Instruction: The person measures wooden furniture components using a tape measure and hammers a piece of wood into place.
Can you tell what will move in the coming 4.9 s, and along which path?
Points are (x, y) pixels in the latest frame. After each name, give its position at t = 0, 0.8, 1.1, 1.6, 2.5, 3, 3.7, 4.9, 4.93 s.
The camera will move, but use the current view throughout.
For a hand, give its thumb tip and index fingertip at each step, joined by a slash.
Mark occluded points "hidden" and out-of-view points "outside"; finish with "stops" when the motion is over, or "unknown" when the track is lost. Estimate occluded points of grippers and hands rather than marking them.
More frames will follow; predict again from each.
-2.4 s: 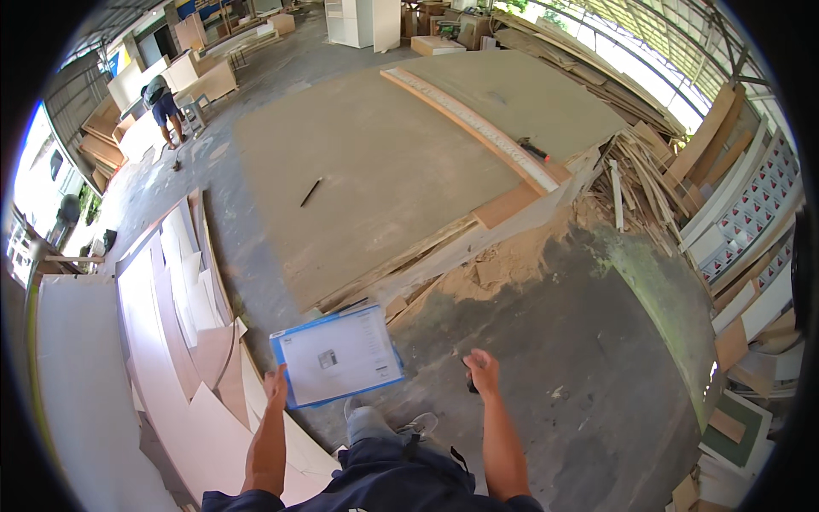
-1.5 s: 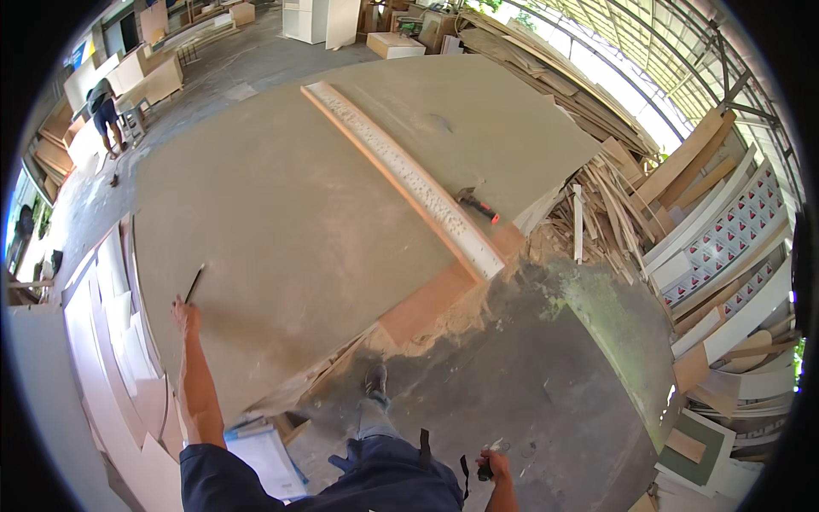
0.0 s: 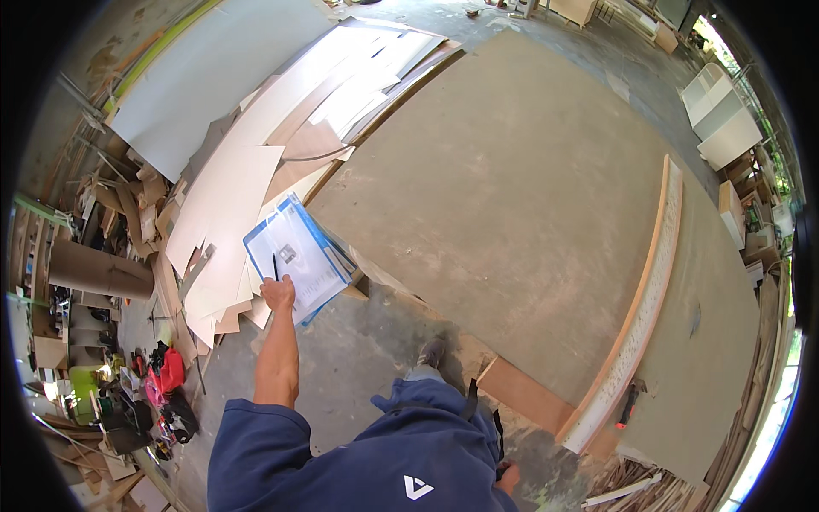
black pen: (275, 268) (287, 253) (283, 248) (276, 237) (268, 254) (274, 257) stops
black tape measure with yellow blade: (503, 471) (521, 463) (520, 461) (524, 463) (523, 459) (524, 463) hidden hidden hidden
long wooden T-shaped saw fence: (653, 301) (653, 301) (653, 301) (653, 301) (653, 301) (653, 301) (653, 301) (615, 269) (611, 272)
left hand: (286, 277)/(272, 283) (281, 268)/(277, 261) (282, 268)/(273, 255) (278, 258)/(266, 242) (280, 258)/(261, 253) (267, 260)/(254, 266) (522, 409)/(532, 397) (517, 414)/(542, 399) (519, 413)/(542, 399)
right hand: (513, 461)/(508, 464) (530, 452)/(525, 454) (528, 449)/(523, 452) (531, 453)/(528, 453) (530, 447)/(526, 448) (530, 453)/(526, 453) (605, 446)/(611, 448) (631, 404)/(635, 410) (631, 405)/(635, 411)

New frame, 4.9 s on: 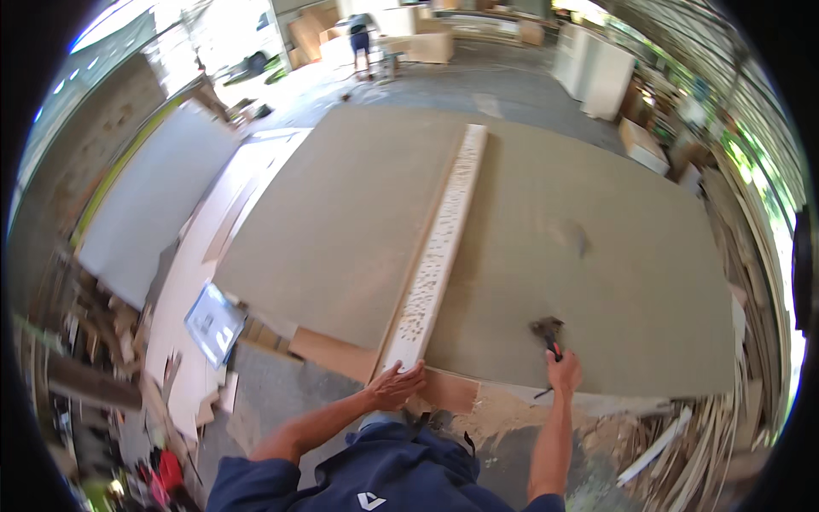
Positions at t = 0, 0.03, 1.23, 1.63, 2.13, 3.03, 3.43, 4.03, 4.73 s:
black tape measure with yellow blade: hidden hidden hidden hidden hidden hidden (393, 316) (413, 323) (477, 329)
long wooden T-shaped saw fence: (442, 241) (440, 244) (437, 268) (405, 253) (352, 240) (319, 223) (313, 214) (307, 209) (289, 205)
left hand: (402, 399)/(417, 377) (403, 398)/(419, 378) (366, 382)/(366, 378) (323, 357)/(325, 356) (287, 342)/(290, 342) (246, 322)/(232, 326) (289, 297)/(267, 272) (280, 293)/(262, 271) (466, 323)/(468, 319)
right hand: (546, 353)/(560, 358) (548, 354)/(561, 359) (421, 339)/(435, 337) (384, 322)/(396, 320) (335, 301)/(346, 299) (320, 288)/(333, 286) (384, 307)/(400, 300) (403, 328)/(420, 311) (461, 330)/(474, 317)

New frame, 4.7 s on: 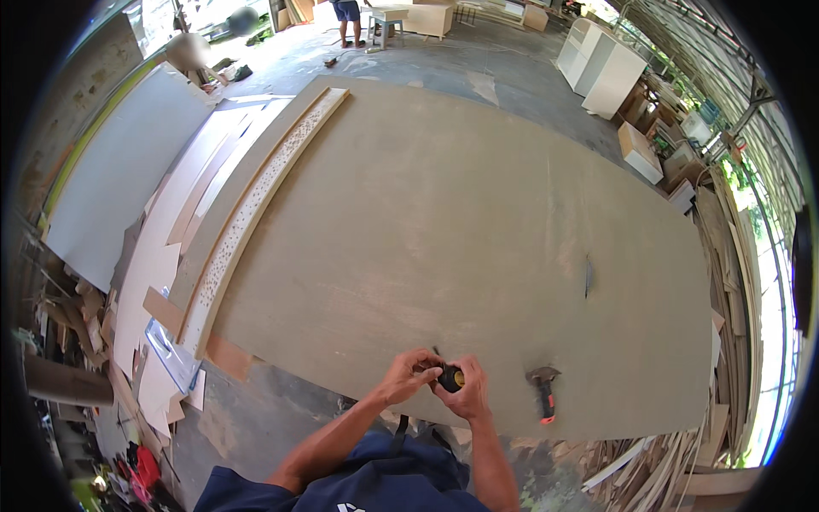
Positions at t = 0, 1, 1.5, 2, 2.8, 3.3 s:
black tape measure with yellow blade: (450, 378) (606, 329) (589, 309) (605, 305) stops
left hand: (439, 372)/(441, 365) (347, 244)/(351, 247) (380, 238)/(383, 240) (352, 230)/(353, 233) (344, 222)/(347, 222) (343, 221)/(345, 222)
right hand: (433, 380)/(449, 366) (599, 335)/(599, 328) (587, 312)/(587, 304) (605, 311)/(605, 304) (602, 303)/(605, 297) (601, 302)/(604, 295)

